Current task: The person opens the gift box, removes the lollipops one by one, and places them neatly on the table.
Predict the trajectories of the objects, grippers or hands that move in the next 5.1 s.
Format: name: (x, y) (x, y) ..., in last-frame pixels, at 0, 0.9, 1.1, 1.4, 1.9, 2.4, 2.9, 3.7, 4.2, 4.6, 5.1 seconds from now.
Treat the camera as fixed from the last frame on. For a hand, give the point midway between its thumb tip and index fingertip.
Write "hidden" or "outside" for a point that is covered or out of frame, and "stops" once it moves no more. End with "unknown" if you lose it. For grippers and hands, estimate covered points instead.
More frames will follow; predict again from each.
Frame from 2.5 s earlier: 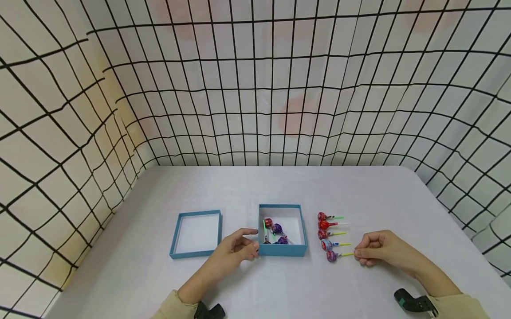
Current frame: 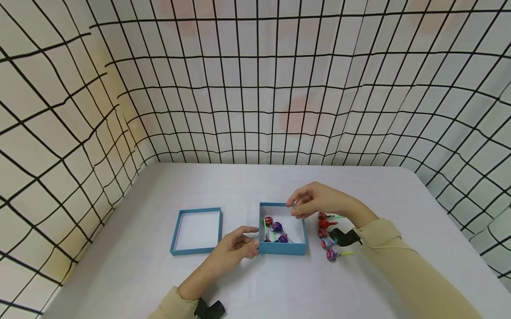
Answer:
red lollipop with green stick: (267, 236) (267, 236) (267, 236) (267, 236) (267, 236) (268, 236) (270, 237) (276, 232) (276, 227) (283, 220) (298, 214)
right hand: (294, 209) (274, 216) (272, 217) (270, 219) (269, 220) (270, 222) (274, 222) (287, 218) (291, 214) (301, 210) (317, 206)

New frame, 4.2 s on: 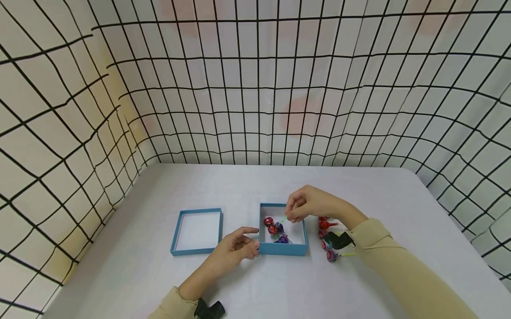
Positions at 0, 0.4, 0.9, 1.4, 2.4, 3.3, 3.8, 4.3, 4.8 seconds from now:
red lollipop with green stick: (275, 228) (283, 220) (297, 215) (319, 210) (350, 220) (354, 220) stops
right hand: (291, 215) (300, 211) (317, 207) (340, 205) (372, 215) (376, 219) stops

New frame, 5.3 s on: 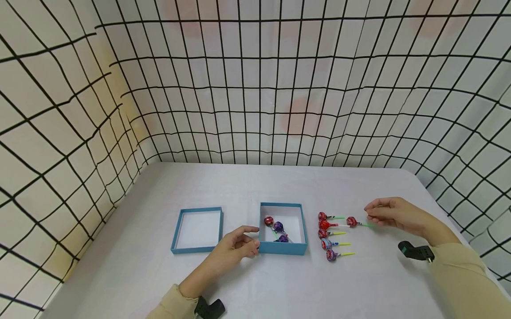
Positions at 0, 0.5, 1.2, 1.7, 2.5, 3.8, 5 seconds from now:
right hand: (368, 211) (340, 204) (299, 211) (285, 222) (282, 226) (292, 226) (289, 228)

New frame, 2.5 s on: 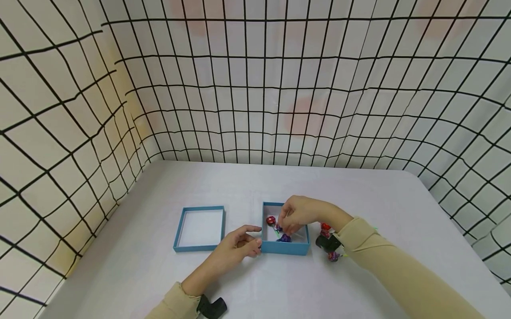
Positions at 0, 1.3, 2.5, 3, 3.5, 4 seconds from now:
purple lollipop with white stick: (281, 229) (283, 226) (281, 225) (281, 221) (289, 215) (300, 211)
right hand: (284, 226) (294, 226) (291, 228) (292, 225) (299, 218) (309, 214)

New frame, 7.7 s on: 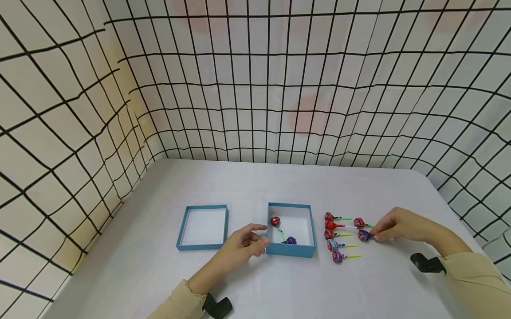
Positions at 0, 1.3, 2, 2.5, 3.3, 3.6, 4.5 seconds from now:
right hand: (375, 236) (371, 226) (339, 213) (313, 213) (290, 221) (287, 226) (286, 232)

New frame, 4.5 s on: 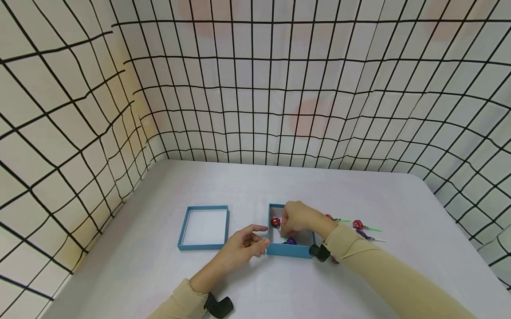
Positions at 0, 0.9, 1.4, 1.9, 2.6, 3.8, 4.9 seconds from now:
red lollipop with pale green stick: (277, 224) (276, 222) (275, 224) (275, 221) (277, 218) (295, 211) (340, 213)
right hand: (286, 233) (286, 232) (287, 231) (287, 228) (289, 224) (308, 215) (351, 218)

